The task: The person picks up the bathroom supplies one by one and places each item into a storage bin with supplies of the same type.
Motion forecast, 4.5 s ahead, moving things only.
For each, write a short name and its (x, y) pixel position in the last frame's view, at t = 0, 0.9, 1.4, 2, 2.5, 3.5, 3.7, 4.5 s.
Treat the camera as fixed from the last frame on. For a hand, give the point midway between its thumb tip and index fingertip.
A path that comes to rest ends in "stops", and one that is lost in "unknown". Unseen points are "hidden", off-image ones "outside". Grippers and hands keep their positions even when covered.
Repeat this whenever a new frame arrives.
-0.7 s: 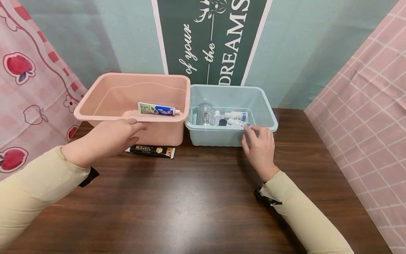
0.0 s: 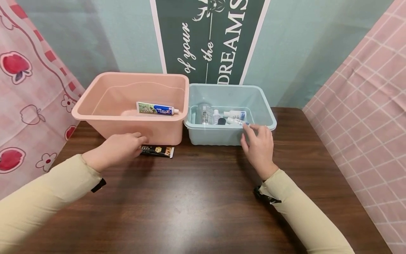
black toothpaste tube: (149, 150) (149, 151) (150, 150) (150, 151) (150, 155) (142, 153) (140, 151) (137, 142)
left hand: (144, 148) (147, 152) (149, 153) (151, 154) (150, 158) (140, 157) (138, 155) (133, 146)

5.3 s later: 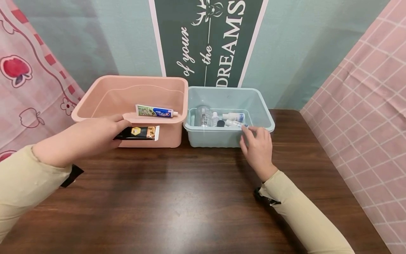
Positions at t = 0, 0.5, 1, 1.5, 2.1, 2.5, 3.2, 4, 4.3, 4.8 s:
black toothpaste tube: (130, 133) (129, 128) (130, 123) (133, 117) (137, 107) (142, 103) (147, 94) (153, 92) (156, 92) (155, 88)
left hand: (127, 135) (126, 131) (127, 126) (129, 120) (134, 109) (138, 106) (143, 98) (148, 94) (151, 92) (150, 89)

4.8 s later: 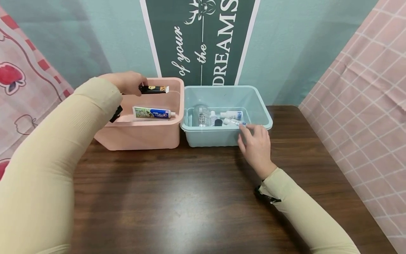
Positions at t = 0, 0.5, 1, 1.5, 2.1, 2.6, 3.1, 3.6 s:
black toothpaste tube: (150, 90) (151, 91) (155, 118) stops
left hand: (145, 90) (147, 90) (147, 82) (143, 87) (142, 100) (140, 105) (135, 112) (138, 127)

